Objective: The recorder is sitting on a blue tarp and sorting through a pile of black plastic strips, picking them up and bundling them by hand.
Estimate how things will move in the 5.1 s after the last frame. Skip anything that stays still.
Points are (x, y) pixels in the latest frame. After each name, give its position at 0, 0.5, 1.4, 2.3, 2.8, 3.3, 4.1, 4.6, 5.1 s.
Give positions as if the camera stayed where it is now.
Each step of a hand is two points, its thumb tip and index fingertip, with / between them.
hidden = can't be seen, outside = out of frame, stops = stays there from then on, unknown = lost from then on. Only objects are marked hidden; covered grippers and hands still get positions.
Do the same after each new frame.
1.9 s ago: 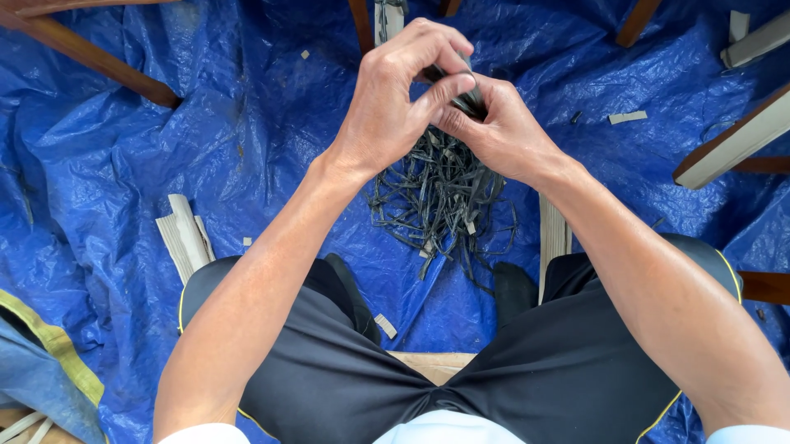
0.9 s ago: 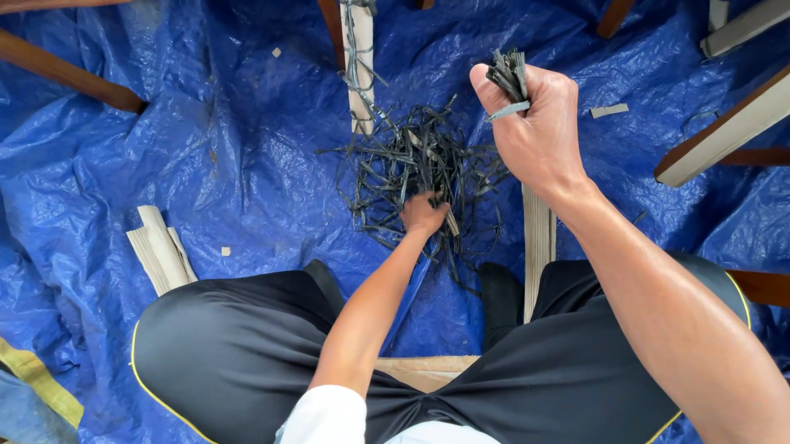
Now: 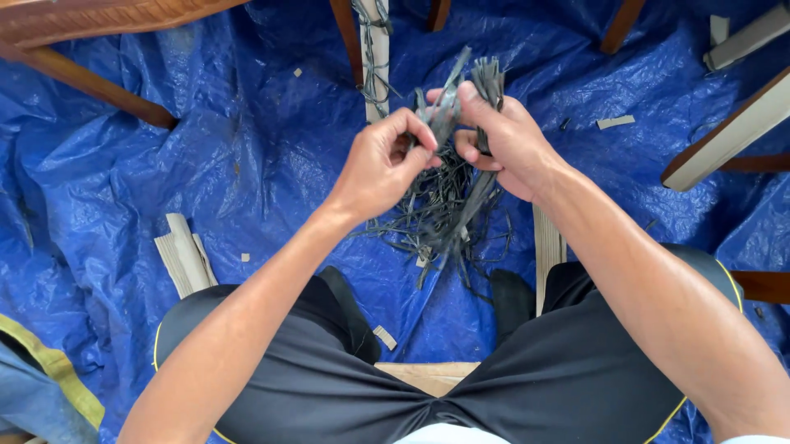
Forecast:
bundle of black plastic strips: (488, 111) (474, 120) (499, 93) (549, 86) (573, 75) (537, 100) (616, 72) (462, 93) (521, 86)
few loose black plastic strips: (437, 113) (439, 89) (421, 75) (449, 86) (449, 90) (453, 91) (425, 108) (423, 82) hidden
left hand: (430, 147)/(429, 145) (414, 109)/(439, 119) (432, 108)/(431, 108) (444, 131)/(443, 126) (439, 134)/(441, 125) (442, 135)/(446, 129) (393, 141)/(390, 124) (421, 85)/(416, 60) (520, 175)/(509, 91)
right hand: (467, 84)/(437, 100) (443, 106)/(437, 122) (452, 86)/(457, 85) (552, 36)/(520, 54) (579, 25)/(544, 59) (544, 42)/(508, 66) (672, 16)/(630, 44) (429, 101)/(433, 99) (514, 54)/(502, 99)

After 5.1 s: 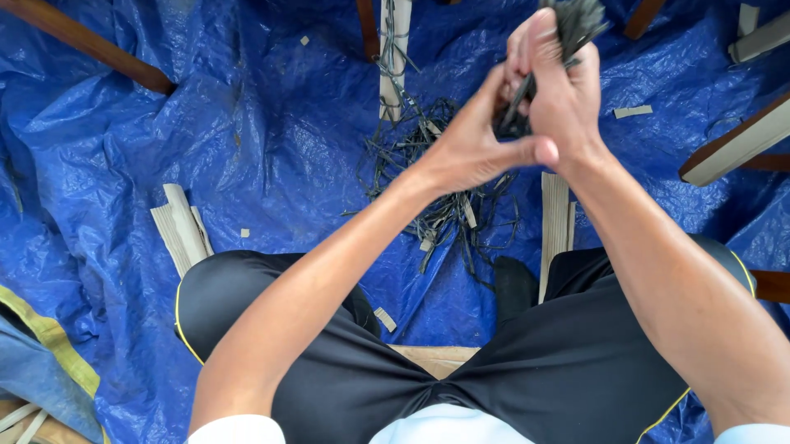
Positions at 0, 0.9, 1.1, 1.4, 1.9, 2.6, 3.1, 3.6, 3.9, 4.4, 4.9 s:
bundle of black plastic strips: (549, 62) (622, 121) (641, 123) (636, 135) (628, 137) (622, 118) (586, 85) (575, 88) (569, 92) (652, 112) (657, 130)
left hand: (542, 154)/(533, 69) (473, 262)/(473, 246) (434, 228)/(434, 227) (427, 195)/(431, 193) (460, 249)/(461, 242) (453, 195)/(458, 192) (516, 140)/(526, 131) (519, 65)/(516, 47) (533, 80)/(529, 59) (483, 249)/(486, 245) (472, 243)/(464, 228)
right hand: (547, 26)/(528, 75) (677, 27)/(675, 76) (697, 28)/(686, 95) (689, 37)/(684, 96) (670, 35)/(664, 101) (624, 47)/(619, 102) (555, 84)/(557, 100) (538, 93)/(539, 114) (528, 102)/(524, 104) (637, 82)/(624, 124) (650, 96)/(630, 136)

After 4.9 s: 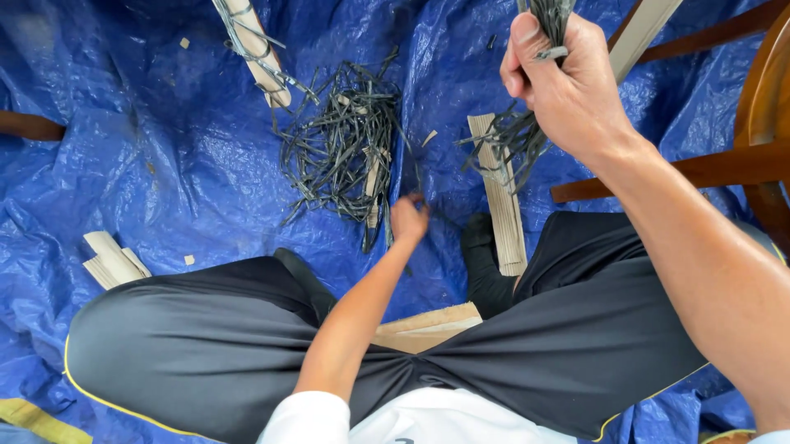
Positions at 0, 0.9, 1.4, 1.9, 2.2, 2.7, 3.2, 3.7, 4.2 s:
bundle of black plastic strips: (541, 62) (438, 55) (439, 68) (453, 51) (434, 42) (357, 15) outside (296, 46) (354, 87)
left hand: (429, 210)/(418, 197) (373, 143)/(367, 134) (441, 210)/(422, 197) (428, 188)/(420, 179) (374, 133)/(379, 116) (322, 86)/(346, 61) (240, 97)/(274, 109) (212, 41)/(236, 59) (348, 148)/(351, 154)
right hand: (519, 25)/(517, 76) (416, 58)/(419, 82) (409, 71)/(424, 104) (430, 63)/(429, 79) (398, 38)/(410, 61) (326, 17)/(333, 26) outside/(327, 9) (252, 53)/(288, 73) outside/(317, 27)

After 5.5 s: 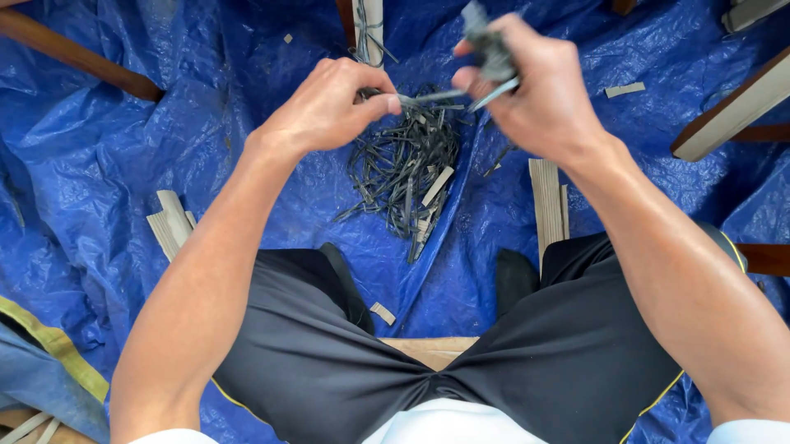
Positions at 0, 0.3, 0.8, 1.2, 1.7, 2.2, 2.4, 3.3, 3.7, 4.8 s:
bundle of black plastic strips: (494, 62) (456, 90) (510, 41) (471, 81) (472, 90) (557, 27) (571, 40) (551, 79) (572, 81) (501, 81)
long black plastic strip: (413, 100) (394, 80) (378, 34) (392, 23) (372, 29) (407, 49) (410, 48) hidden hidden hidden
handful of black plastic strips: hidden hidden hidden hidden hidden hidden hidden hidden (405, 190) (417, 67)
left hand: (394, 101)/(391, 98) (404, 81)/(403, 73) (354, 16)/(352, 20) outside/(373, 12) outside (400, 22)/(388, 8) (416, 27)/(403, 11) (528, 145)/(518, 136) (427, 212)/(420, 196) (421, 68)/(431, 47)
right hand: (458, 75)/(471, 52) (445, 105)/(455, 102) (476, 40)/(474, 58) (445, 94)/(445, 95) (456, 106)/(457, 110) outside/(522, 7) outside/(559, 17) outside/(576, 14) outside/(660, 15) (482, 45)/(456, 68)

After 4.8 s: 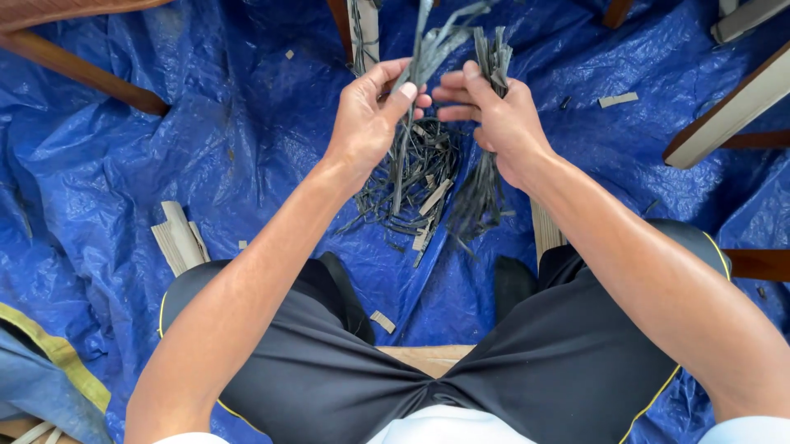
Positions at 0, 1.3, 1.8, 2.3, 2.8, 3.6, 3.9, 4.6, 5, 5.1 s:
bundle of black plastic strips: (491, 99) (469, 99) (464, 86) (502, 64) (501, 70) (560, 47) (465, 88) (490, 70) (457, 92) (456, 92)
handful of black plastic strips: (411, 86) (407, 86) (401, 81) (390, 74) (419, 86) (364, 61) (404, 90) stops
left hand: (415, 87)/(424, 67) (410, 64)/(428, 67) (417, 70)/(426, 72) (402, 59)/(418, 64) (435, 79)/(439, 80) (383, 43)/(379, 51) (427, 79)/(427, 84) (426, 73)/(431, 71) (422, 69)/(429, 70) (426, 75)/(429, 80)
right hand: (472, 65)/(448, 87) (437, 97)/(424, 116) (425, 103)/(437, 98) (468, 61)/(466, 86) (474, 51)/(461, 86) (543, 14)/(520, 32) (430, 94)/(430, 86) (463, 63)/(462, 81) (434, 98)/(434, 101) (432, 97)/(431, 101)

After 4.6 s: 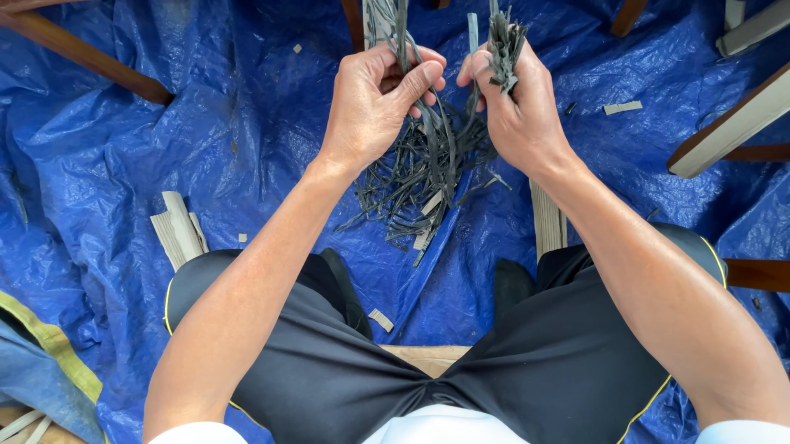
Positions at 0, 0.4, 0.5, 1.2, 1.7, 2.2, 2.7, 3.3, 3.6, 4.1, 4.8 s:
bundle of black plastic strips: (502, 64) (468, 86) (467, 85) (520, 57) (524, 61) (536, 62) (531, 63) (538, 60) (500, 70) (534, 59) (572, 101)
handful of black plastic strips: (413, 76) (415, 80) (415, 79) (428, 101) (443, 107) (428, 85) (464, 138) (406, 74) (434, 79) hidden hidden
left hand: (438, 65)/(442, 63) (435, 60)/(441, 62) (438, 66)/(440, 72) (456, 91)/(457, 112) (465, 113)/(466, 132) (442, 81)/(460, 112) (466, 143)/(461, 164) (418, 70)/(451, 90) (447, 88)/(460, 125) (517, 89)/(509, 43) (369, 208)/(354, 184)
right hand: (476, 55)/(473, 74) (445, 90)/(444, 94) (443, 90)/(441, 94) (494, 41)/(488, 62) (487, 39)/(472, 57) (527, 22)/(512, 53) (510, 25)/(494, 55) (523, 21)/(508, 42) (462, 70)/(450, 67) (528, 21)/(515, 68) (639, 13)/(647, 62)

